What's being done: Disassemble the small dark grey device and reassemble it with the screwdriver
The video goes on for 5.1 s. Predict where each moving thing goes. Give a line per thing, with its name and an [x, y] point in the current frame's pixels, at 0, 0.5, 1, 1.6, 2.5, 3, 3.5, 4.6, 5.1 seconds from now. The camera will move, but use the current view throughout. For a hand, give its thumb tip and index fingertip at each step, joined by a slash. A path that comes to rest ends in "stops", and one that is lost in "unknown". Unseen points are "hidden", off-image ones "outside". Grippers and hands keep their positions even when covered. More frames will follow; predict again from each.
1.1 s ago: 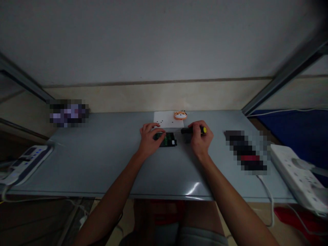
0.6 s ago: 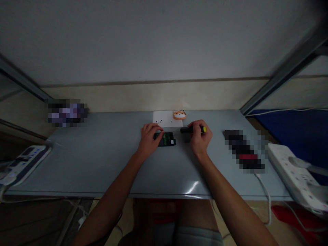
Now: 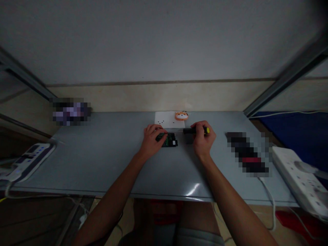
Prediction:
black screwdriver with yellow cap: [192, 131] [192, 131] [192, 131] [192, 127] [189, 125] stops
left hand: [166, 134]/[166, 133] [165, 133]/[166, 133] [165, 133]/[166, 133] [168, 135]/[169, 136] [167, 136]/[168, 136] [168, 136]/[169, 136] [168, 137]/[169, 134] [173, 146]/[172, 134] [172, 146]/[172, 134]
right hand: [198, 123]/[192, 129] [197, 123]/[192, 129] [196, 123]/[191, 129] [196, 120]/[197, 121] [192, 120]/[194, 113] stops

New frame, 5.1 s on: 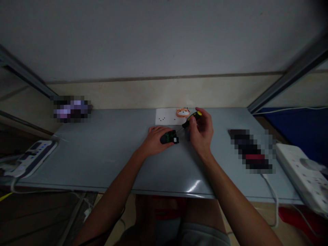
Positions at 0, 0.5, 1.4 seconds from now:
right hand: [191, 119]/[195, 108] [191, 119]/[194, 110] [185, 122]/[188, 112]

